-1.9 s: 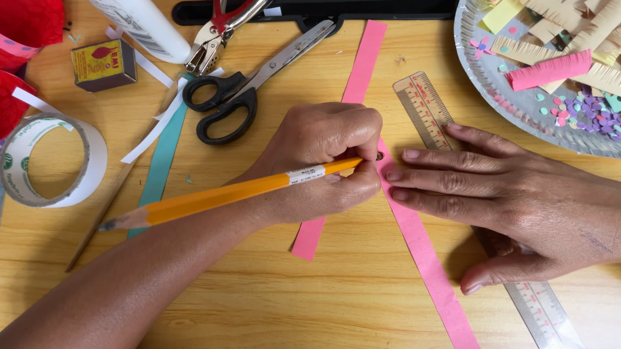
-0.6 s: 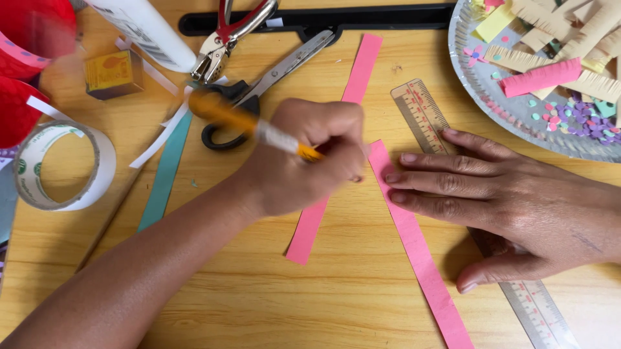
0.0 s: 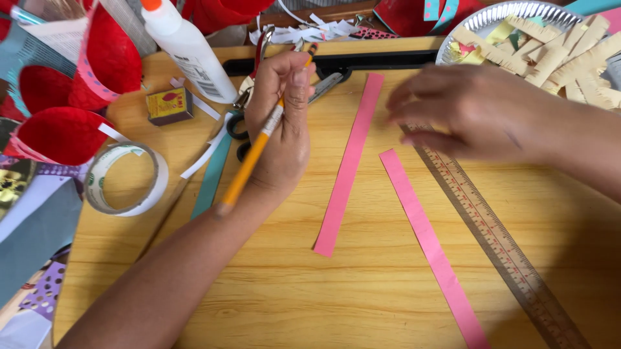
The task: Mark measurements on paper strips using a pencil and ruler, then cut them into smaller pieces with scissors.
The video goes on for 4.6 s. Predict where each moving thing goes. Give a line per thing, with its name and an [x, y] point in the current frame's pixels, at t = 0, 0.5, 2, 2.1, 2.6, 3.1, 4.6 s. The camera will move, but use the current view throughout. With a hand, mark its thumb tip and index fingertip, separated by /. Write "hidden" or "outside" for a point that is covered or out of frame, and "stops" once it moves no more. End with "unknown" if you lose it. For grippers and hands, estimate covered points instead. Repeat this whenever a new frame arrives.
yellow pencil: [268, 130] [286, 133] [273, 112] [295, 115] [306, 140] [303, 149] [307, 147]
pink paper strip: [349, 165] [354, 161] [365, 155] [365, 155] [362, 137] [360, 142] [360, 142]
left hand: [299, 76]/[309, 68] [312, 76]/[320, 68] [378, 114]/[361, 129] [399, 144]/[358, 156] [398, 181]/[356, 188] [390, 179]/[356, 191] [386, 176]/[352, 189]
right hand: [406, 137]/[390, 122] [371, 105]/[386, 79] [451, 252]/[406, 207] [459, 283]/[396, 223] [450, 305]/[376, 224] [450, 308]/[375, 226] [446, 309]/[371, 228]

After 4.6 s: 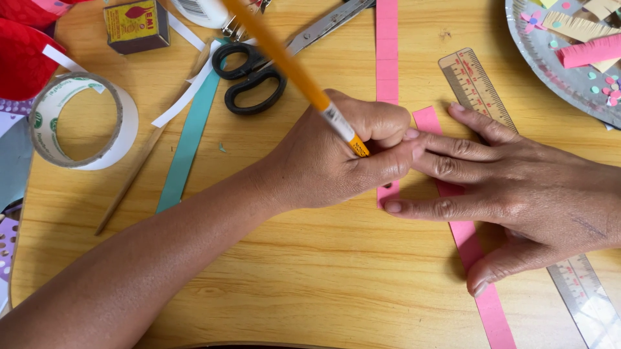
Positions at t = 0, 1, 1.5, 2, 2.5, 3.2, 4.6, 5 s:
yellow pencil: [312, 94] [261, 93] [271, 121] [276, 124] [276, 123] [258, 98] [253, 101] [263, 115]
pink paper strip: [387, 92] [391, 90] [388, 94] [388, 94] [388, 94] [391, 104] [394, 125] [395, 133]
left hand: [420, 143]/[370, 157] [378, 158]/[373, 155] [378, 173]/[371, 170] [385, 177]/[377, 174] [380, 175]/[375, 172] [376, 160]/[362, 160] [374, 158]/[362, 158] [374, 165]/[366, 161]
right hand: [463, 299]/[388, 205] [461, 291]/[390, 202] [462, 287]/[392, 199] [463, 289]/[393, 200] [462, 288]/[390, 201] [464, 293]/[390, 192] [469, 292]/[399, 184] [462, 290]/[388, 191]

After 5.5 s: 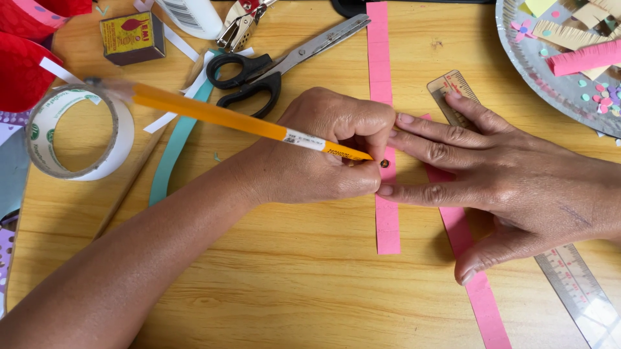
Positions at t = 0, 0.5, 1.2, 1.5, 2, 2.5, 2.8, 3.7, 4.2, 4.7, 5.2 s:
yellow pencil: [262, 128] [232, 87] [267, 148] [264, 144] [250, 122] [236, 99] [244, 123] [265, 155] [260, 126] [255, 141] [260, 154]
pink paper strip: [386, 136] [384, 150] [389, 154] [389, 154] [384, 154] [399, 173] [399, 173] [398, 176] [398, 176] [402, 200] [405, 201]
left hand: [379, 169]/[366, 165] [356, 154]/[340, 151] [383, 169]/[367, 167] [385, 174]/[367, 169] [379, 168]/[361, 165] [362, 161]/[345, 158] [373, 168]/[364, 166] [390, 174]/[374, 175] [370, 175]/[356, 172] [375, 176]/[364, 176] [380, 177]/[368, 175]
right hand: [454, 289]/[381, 189] [475, 297]/[391, 201] [458, 279]/[384, 186] [456, 279]/[384, 186] [455, 279]/[386, 190] [461, 283]/[398, 203] [480, 279]/[400, 194] [468, 282]/[396, 194] [467, 284]/[394, 198] [480, 286]/[397, 199] [473, 282]/[402, 202]

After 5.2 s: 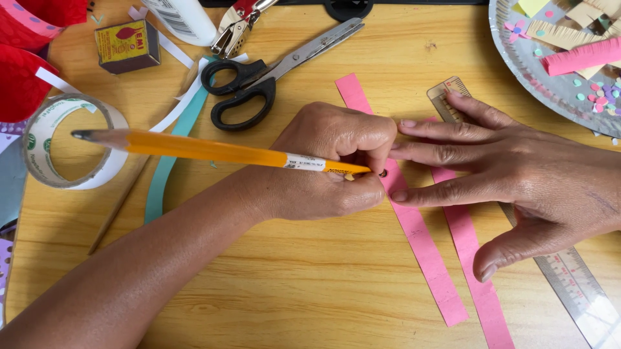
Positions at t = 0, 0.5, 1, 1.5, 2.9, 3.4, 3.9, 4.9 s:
yellow pencil: [257, 156] [260, 152] [228, 104] [256, 149] [213, 106] [244, 141] [260, 149] [232, 122]
pink paper strip: [403, 201] [403, 201] [427, 222] [421, 222] [443, 229] [444, 229] [440, 230] [437, 244]
pink paper strip: [466, 239] [466, 239] [480, 243] [482, 241] [497, 244] stops
left hand: [377, 177]/[365, 175] [381, 176]/[369, 177] [360, 169]/[338, 165] [373, 184]/[361, 182] [352, 153]/[340, 155] [375, 172]/[365, 171] [376, 176]/[367, 171] [370, 164]/[361, 165]
right hand: [472, 281]/[400, 202] [472, 279]/[403, 203] [482, 288]/[406, 209] [471, 275]/[396, 199] [470, 264]/[404, 183] [441, 208]/[408, 144] [415, 206]/[379, 142] [421, 205]/[416, 146]

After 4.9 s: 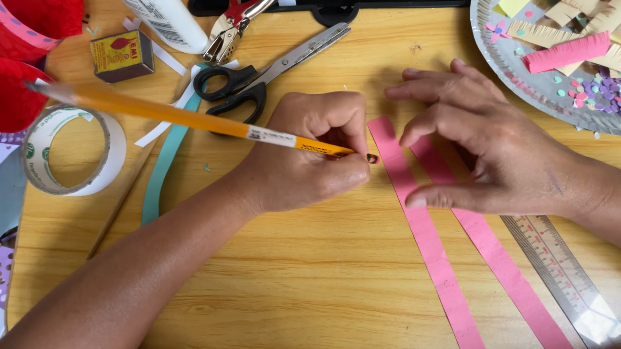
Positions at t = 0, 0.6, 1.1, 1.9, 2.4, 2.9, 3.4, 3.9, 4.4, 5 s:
yellow pencil: [225, 126] [269, 165] [277, 161] [250, 147] [274, 164] [329, 93] [340, 113] [334, 114] stops
pink paper strip: [428, 240] [431, 242] [431, 243] [431, 243] [431, 243] [438, 245] [435, 208] [491, 117] [455, 146] [406, 157]
left hand: [361, 164]/[352, 165] [374, 163]/[366, 165] [380, 162]/[370, 162] [364, 149]/[359, 152] [373, 153]/[367, 156] [328, 114]/[313, 116] [336, 101]/[310, 101] [418, 167]/[441, 142] [361, 152]/[360, 128] [363, 147]/[369, 129]
right hand: [412, 203]/[406, 145] [405, 195]/[375, 128] [407, 195]/[378, 128] [403, 187]/[377, 127] [405, 189]/[375, 128] [406, 193]/[387, 102] [432, 152]/[419, 124] [481, 119]/outside [510, 124]/[520, 137] [403, 156]/[406, 147]

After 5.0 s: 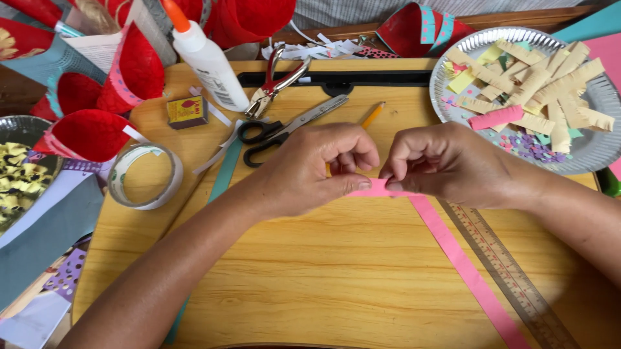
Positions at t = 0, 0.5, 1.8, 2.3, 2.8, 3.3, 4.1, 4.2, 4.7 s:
pink paper strip: [393, 187] [440, 153] [453, 199] [445, 202] stops
black-handled scissors: [288, 128] [286, 130] [360, 118] [369, 141] [370, 143] stops
left hand: [362, 182]/[366, 168] [263, 142]/[268, 138] [338, 160]/[342, 111] [338, 180]/[353, 133] [342, 183]/[354, 139] [346, 183]/[354, 141] stops
right hand: [394, 191]/[396, 184] [429, 151]/[411, 139] [423, 127]/[419, 119] [423, 149]/[425, 138] [423, 153]/[427, 141] [423, 154]/[427, 141] [423, 154]/[427, 144] [423, 154]/[426, 145] [421, 154]/[418, 140]

